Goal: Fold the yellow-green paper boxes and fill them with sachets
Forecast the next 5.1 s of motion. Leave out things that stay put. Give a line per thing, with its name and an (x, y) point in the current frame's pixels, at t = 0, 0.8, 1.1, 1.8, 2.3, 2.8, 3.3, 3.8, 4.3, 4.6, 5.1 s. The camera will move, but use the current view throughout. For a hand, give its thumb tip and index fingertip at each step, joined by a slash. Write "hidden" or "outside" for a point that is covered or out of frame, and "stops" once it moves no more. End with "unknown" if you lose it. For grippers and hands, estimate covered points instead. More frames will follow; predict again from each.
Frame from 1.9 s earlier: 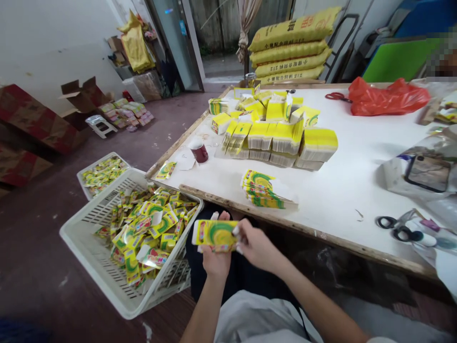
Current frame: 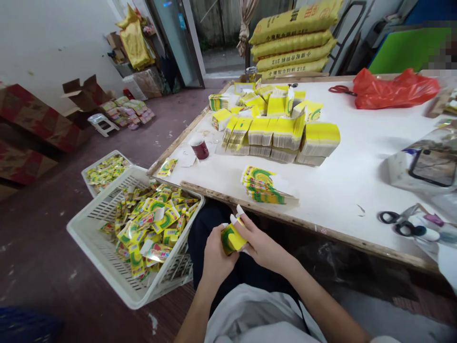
yellow-green paper box: (260, 176) (260, 176) (262, 178) (210, 236) (232, 229) (240, 233) (240, 237) (233, 236) (191, 221) (165, 221) (165, 221)
left hand: (238, 249)/(230, 228) (171, 224)/(179, 218) (203, 223)/(202, 220) (196, 233)/(215, 227) (218, 229)/(226, 227) (253, 249)/(239, 222) (248, 249)/(243, 232) (239, 250)/(228, 221) (193, 228)/(183, 213) (178, 224)/(189, 217) (210, 224)/(212, 219)
right hand: (243, 242)/(229, 223) (268, 187)/(269, 184) (268, 185)/(273, 184) (222, 260)/(228, 242) (256, 223)/(249, 225) (246, 225)/(250, 202) (237, 240)/(229, 217) (246, 240)/(232, 234) (252, 216)/(249, 197) (273, 186)/(276, 183) (272, 187)/(272, 183)

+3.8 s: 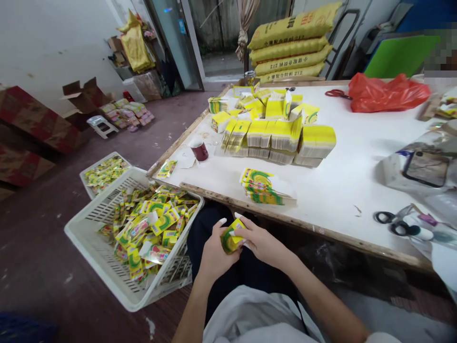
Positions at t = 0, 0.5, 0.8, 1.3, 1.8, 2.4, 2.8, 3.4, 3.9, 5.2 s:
yellow-green paper box: (233, 236) (191, 222) (165, 221) stops
yellow-green paper box: hidden (260, 177) (260, 177) (258, 179) (211, 232) (221, 234) (230, 234) (241, 236) (234, 229) (222, 219)
left hand: (239, 249)/(228, 221) (193, 227)/(183, 213) (179, 223)/(190, 217) (210, 223)/(212, 219) (195, 233)/(213, 222) (214, 229)/(213, 226) (240, 254)/(231, 223) (245, 249)/(238, 228) (240, 241)/(232, 221) (229, 230)/(216, 212)
right hand: (246, 239)/(232, 234) (251, 216)/(249, 197) (273, 187)/(276, 184) (271, 187)/(272, 184) (229, 250)/(230, 244) (241, 231)/(235, 231) (241, 231)/(236, 227) (238, 232)/(231, 215) (246, 233)/(234, 225) (263, 191)/(263, 184)

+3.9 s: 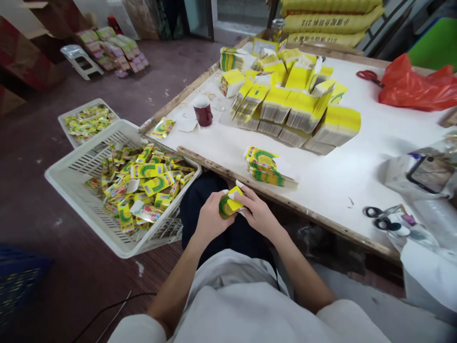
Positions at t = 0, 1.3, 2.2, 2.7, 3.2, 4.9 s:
yellow-green paper box: (231, 202) (222, 192) (141, 170) stops
yellow-green paper box: (263, 158) (262, 158) (265, 152) (216, 191) (225, 191) (232, 202)
left hand: (235, 214)/(230, 194) (226, 202)/(215, 183) (221, 196)/(216, 184) (208, 190)/(228, 182) unknown
right hand: (242, 207)/(231, 198) (267, 170)/(268, 163) (274, 165)/(279, 162) (232, 205)/(236, 204) (234, 205)/(238, 199) (237, 208)/(229, 194)

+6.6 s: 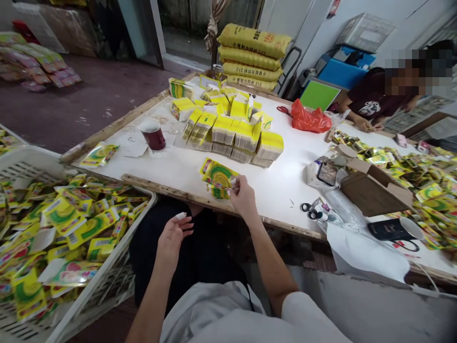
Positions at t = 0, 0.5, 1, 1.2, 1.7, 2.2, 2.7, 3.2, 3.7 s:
yellow-green paper box: (219, 176) (177, 226) (178, 227) (178, 228) (174, 229) (179, 227) (197, 215) (206, 228) (210, 237)
left hand: (179, 223)/(182, 213) (156, 231)/(175, 206) (162, 226)/(179, 209) (163, 226)/(180, 210) (158, 224)/(175, 214) (165, 216)/(178, 220) (176, 215)/(184, 210) (212, 244)/(203, 219) (210, 247)/(208, 227)
right hand: (227, 190)/(229, 183) (197, 240)/(197, 231) (194, 240)/(198, 233) (193, 241)/(199, 235) (191, 242)/(194, 235) (190, 249)/(190, 237) (212, 219)/(208, 219) (214, 220)/(219, 198) (206, 226)/(198, 220)

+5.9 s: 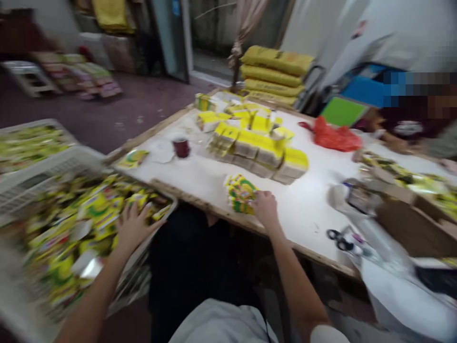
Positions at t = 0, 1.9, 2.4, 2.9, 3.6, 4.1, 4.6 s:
yellow-green paper box: (243, 189) (195, 245) (203, 236) (217, 242) (219, 251) (212, 247) (147, 215)
right hand: (251, 200)/(253, 195) (204, 261)/(205, 242) (211, 252)/(208, 239) (222, 247)/(213, 249) (212, 260)/(210, 226) (222, 251)/(213, 245) (239, 220)/(240, 209)

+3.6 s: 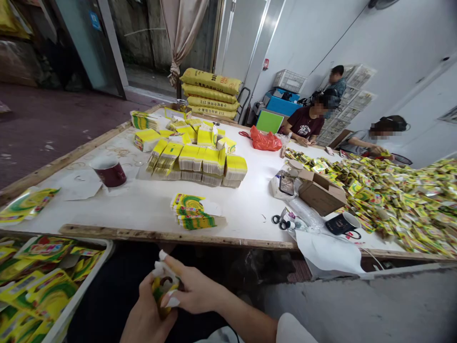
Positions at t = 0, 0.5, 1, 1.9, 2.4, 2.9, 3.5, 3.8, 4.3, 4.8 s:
yellow-green paper box: (165, 289) (157, 288) (38, 289) outside stops
yellow-green paper box: hidden (192, 205) (192, 205) (192, 205) (133, 287) (151, 273) (170, 272) (174, 276) (165, 289) (165, 277)
left hand: (170, 297)/(160, 272) (164, 299)/(151, 278) (52, 304)/(70, 284) (126, 287)/(126, 280) (111, 299)/(142, 264) (141, 277)/(147, 268) (181, 296)/(172, 266) (186, 294)/(165, 272) (179, 300)/(176, 279) (169, 296)/(158, 269)
right hand: (159, 304)/(154, 262) (175, 285)/(163, 283) (190, 241)/(189, 229) (201, 213)/(202, 208) (164, 296)/(165, 286) (162, 288)/(168, 274) (176, 274)/(166, 268) (175, 269)/(171, 249) (167, 303)/(154, 270) (179, 274)/(169, 273)

